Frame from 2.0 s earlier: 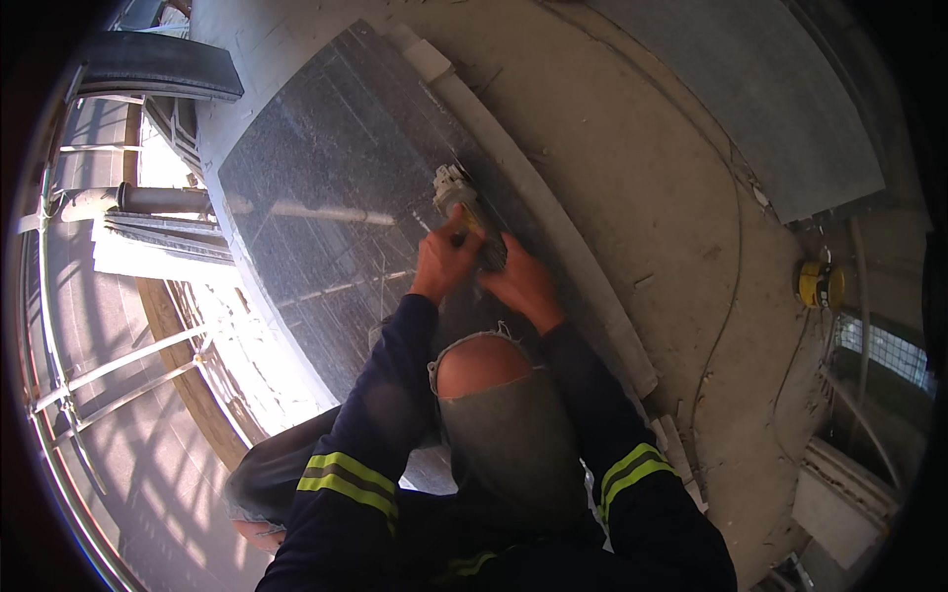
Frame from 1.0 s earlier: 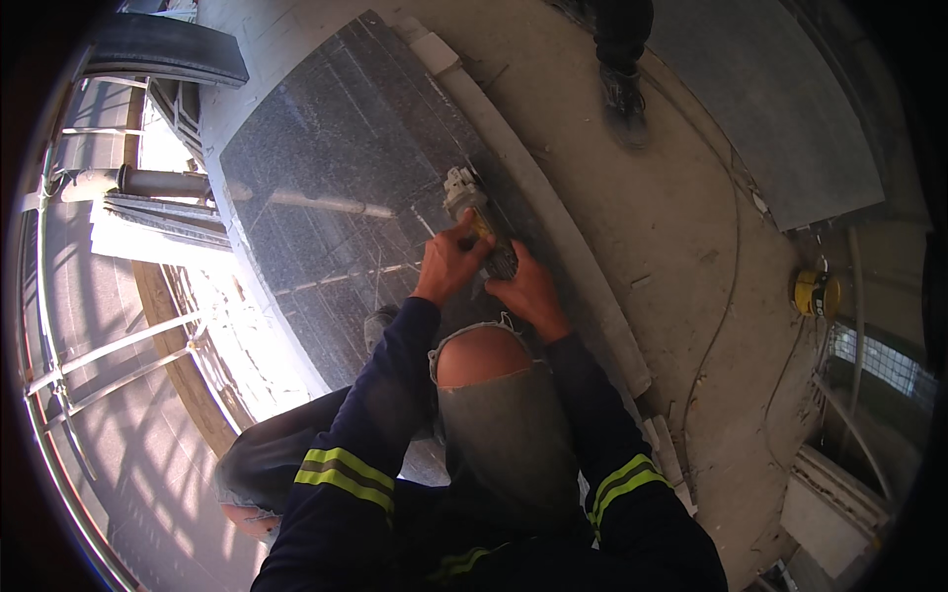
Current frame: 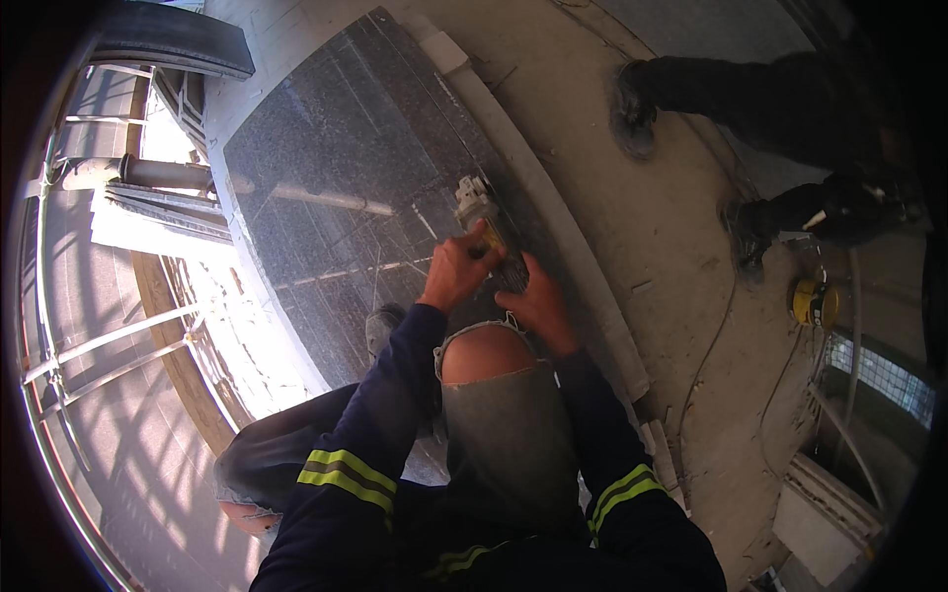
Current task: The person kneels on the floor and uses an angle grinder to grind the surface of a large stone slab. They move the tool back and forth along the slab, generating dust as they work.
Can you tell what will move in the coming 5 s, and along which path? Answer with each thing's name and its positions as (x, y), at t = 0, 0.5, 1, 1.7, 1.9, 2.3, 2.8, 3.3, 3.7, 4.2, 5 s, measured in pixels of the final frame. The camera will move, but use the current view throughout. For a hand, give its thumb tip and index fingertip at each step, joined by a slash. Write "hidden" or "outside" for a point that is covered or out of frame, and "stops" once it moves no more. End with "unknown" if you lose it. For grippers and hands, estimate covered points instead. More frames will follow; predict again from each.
yellow and grey angle grinder: (489, 232) (485, 227) (472, 203) (471, 200) (471, 201) (474, 205) (476, 207) (478, 211) (480, 215) (482, 219) (487, 228)
left hand: (502, 252)/(477, 222) (502, 247)/(474, 217) (492, 222)/(460, 194) (490, 218)/(460, 189) (491, 219)/(460, 190) (493, 225)/(463, 194) (496, 229)/(465, 198) (498, 233)/(467, 202) (499, 236)/(468, 206) (503, 240)/(471, 209) (507, 251)/(476, 218)
right hand: (499, 297)/(519, 253) (497, 291)/(516, 248) (479, 263)/(504, 220) (478, 259)/(504, 217) (479, 261)/(504, 218) (481, 266)/(506, 224) (484, 270)/(508, 227) (485, 275)/(511, 232) (487, 278)/(511, 234) (490, 281)/(513, 235) (495, 291)/(517, 246)

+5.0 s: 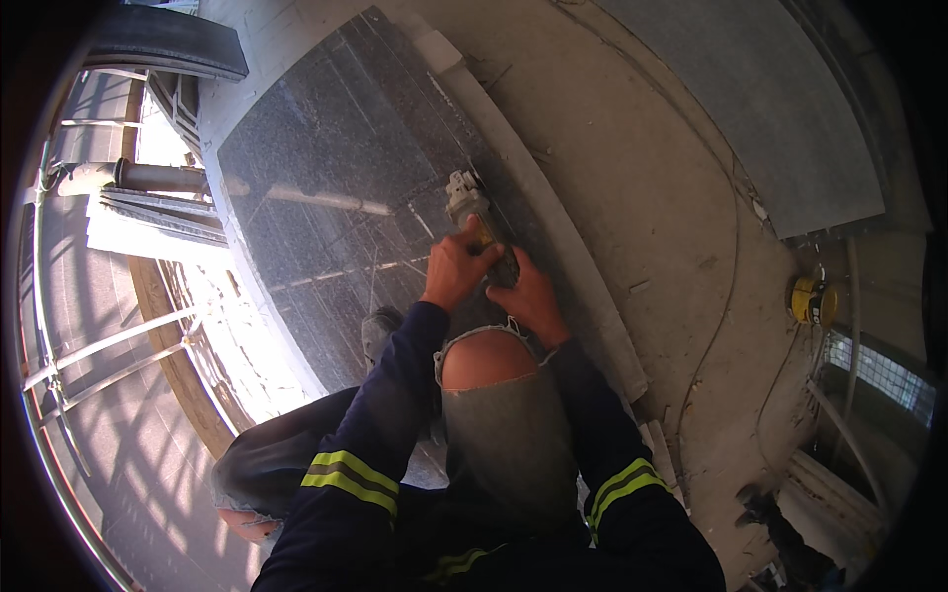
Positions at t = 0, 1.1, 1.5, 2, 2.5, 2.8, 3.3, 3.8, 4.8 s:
left hand: (502, 251)/(470, 218) (507, 258)/(476, 223) (507, 260)/(477, 225) (506, 263)/(477, 229) (508, 266)/(480, 232) (508, 268)/(483, 234) (506, 262)/(482, 229) (498, 237)/(472, 207) (500, 247)/(475, 218)
right hand: (489, 291)/(511, 245) (495, 296)/(515, 252) (497, 298)/(516, 254) (498, 303)/(519, 258) (501, 304)/(519, 262) (503, 307)/(520, 262) (498, 302)/(517, 259) (486, 279)/(508, 241) (491, 287)/(513, 246)

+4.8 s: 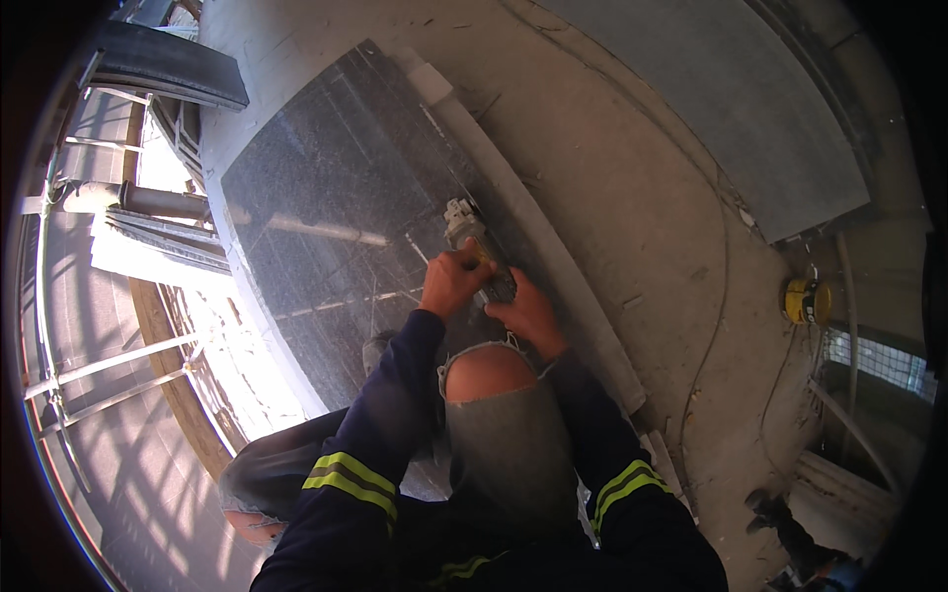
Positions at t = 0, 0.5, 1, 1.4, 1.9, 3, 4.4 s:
yellow and grey angle grinder: (478, 250) (482, 258) (483, 261) (486, 264) (485, 266) (487, 269) (490, 272)
left hand: (495, 269)/(471, 243) (496, 278)/(474, 248) (497, 282)/(476, 254) (497, 283)/(479, 257) (498, 286)/(479, 257) (498, 287)/(480, 258) (498, 291)/(483, 266)
right hand: (488, 308)/(508, 269) (492, 318)/(510, 276) (495, 321)/(512, 279) (497, 323)/(513, 282) (496, 326)/(515, 283) (497, 329)/(514, 287) (501, 333)/(520, 291)

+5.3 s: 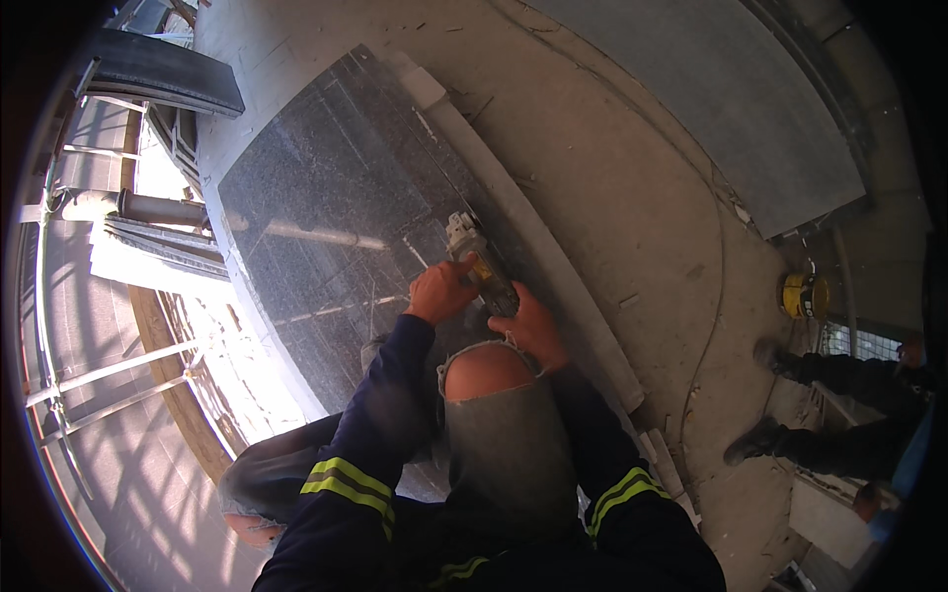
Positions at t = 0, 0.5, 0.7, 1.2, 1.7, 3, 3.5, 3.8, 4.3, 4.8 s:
yellow and grey angle grinder: (481, 263) (487, 274) (487, 275) (481, 266) (483, 276) (487, 285) stops
left hand: (475, 289)/(473, 257) (490, 299)/(479, 265) (491, 298)/(483, 268) (485, 291)/(476, 257) (487, 301)/(475, 267) (490, 308)/(480, 275) (495, 310)/(485, 277) (498, 312)/(489, 280) (492, 300)/(483, 275) (492, 305)/(485, 275)
right hand: (492, 322)/(507, 283) (499, 334)/(516, 293) (500, 335)/(517, 295) (491, 326)/(511, 287) (497, 338)/(515, 297) (497, 341)/(515, 301) (503, 343)/(524, 301) (503, 347)/(524, 304) (497, 337)/(519, 297) (499, 341)/(520, 299)

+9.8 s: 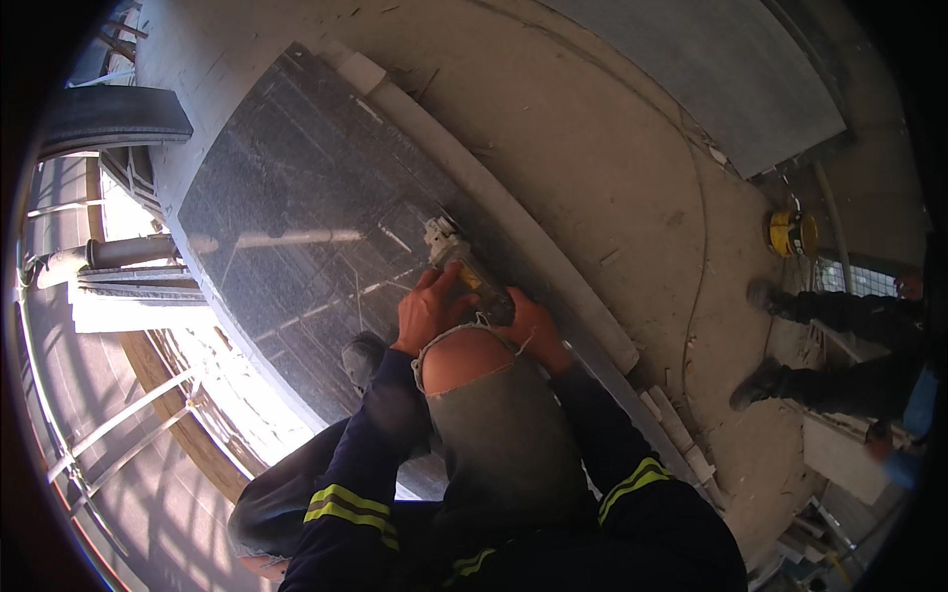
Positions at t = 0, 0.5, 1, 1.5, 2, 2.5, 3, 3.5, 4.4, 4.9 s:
left hand: (474, 301)/(458, 263) (477, 307)/(463, 267) (479, 309)/(463, 267) (472, 297)/(456, 259) (482, 310)/(464, 269) (485, 319)/(470, 276) (473, 298)/(456, 258) (483, 315)/(465, 271) (482, 308)/(466, 271) (458, 302)/(454, 262)
right hand: (487, 332)/(506, 287) (492, 336)/(510, 292) (490, 334)/(511, 291) (485, 329)/(503, 284) (493, 334)/(511, 294) (507, 334)/(517, 307) (486, 326)/(506, 284) (500, 329)/(515, 302) (505, 320)/(515, 301) (481, 324)/(505, 286)

